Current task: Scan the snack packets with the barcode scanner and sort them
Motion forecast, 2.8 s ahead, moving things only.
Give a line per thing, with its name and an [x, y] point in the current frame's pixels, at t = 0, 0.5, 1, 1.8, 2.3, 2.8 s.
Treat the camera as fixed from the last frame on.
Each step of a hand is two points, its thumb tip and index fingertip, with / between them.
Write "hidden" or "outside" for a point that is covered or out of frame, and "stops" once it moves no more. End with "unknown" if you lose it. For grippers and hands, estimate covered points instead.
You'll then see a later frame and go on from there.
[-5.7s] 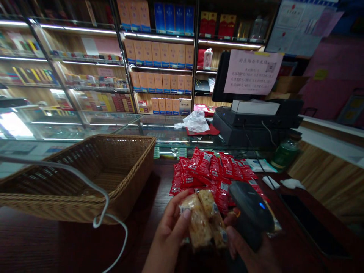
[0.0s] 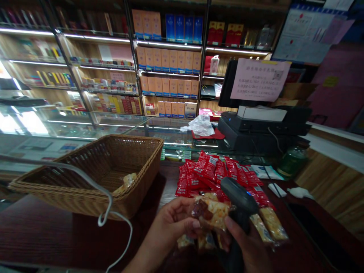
black handheld barcode scanner: [239, 199] [241, 200] [234, 202] [238, 208] [241, 207] [255, 209]
clear-wrapped yellow pastry packet: [210, 213] [213, 225] [211, 243] [206, 244] [203, 242] [210, 235]
left hand: [203, 226]/[199, 207] [192, 232]/[203, 231] [208, 234]/[210, 219] [206, 232]/[197, 216] [210, 236]/[208, 217] [206, 270]/[204, 217]
right hand: [226, 214]/[229, 227] [235, 218]/[232, 231] [223, 225]/[223, 214] [222, 231]/[223, 223] [223, 230]/[228, 221] [234, 220]/[234, 223]

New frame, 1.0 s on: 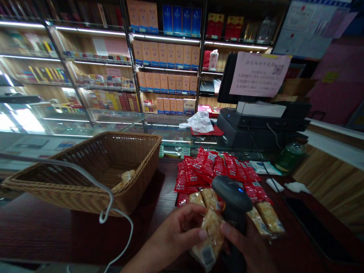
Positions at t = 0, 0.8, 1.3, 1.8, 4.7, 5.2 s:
black handheld barcode scanner: [232, 197] [236, 203] [239, 202] [253, 204] hidden hidden
clear-wrapped yellow pastry packet: [209, 237] [204, 238] [201, 237] [208, 229] [206, 191] [206, 191]
clear-wrapped yellow pastry packet: [128, 177] [128, 177] [128, 177] [128, 177] hidden [140, 145]
left hand: [206, 229]/[208, 214] [204, 226]/[195, 212] [207, 231]/[206, 212] [204, 264]/[202, 212] unknown
right hand: [221, 219]/[221, 209] [220, 225]/[221, 217] [221, 225]/[226, 215] [231, 215]/[232, 217] unknown

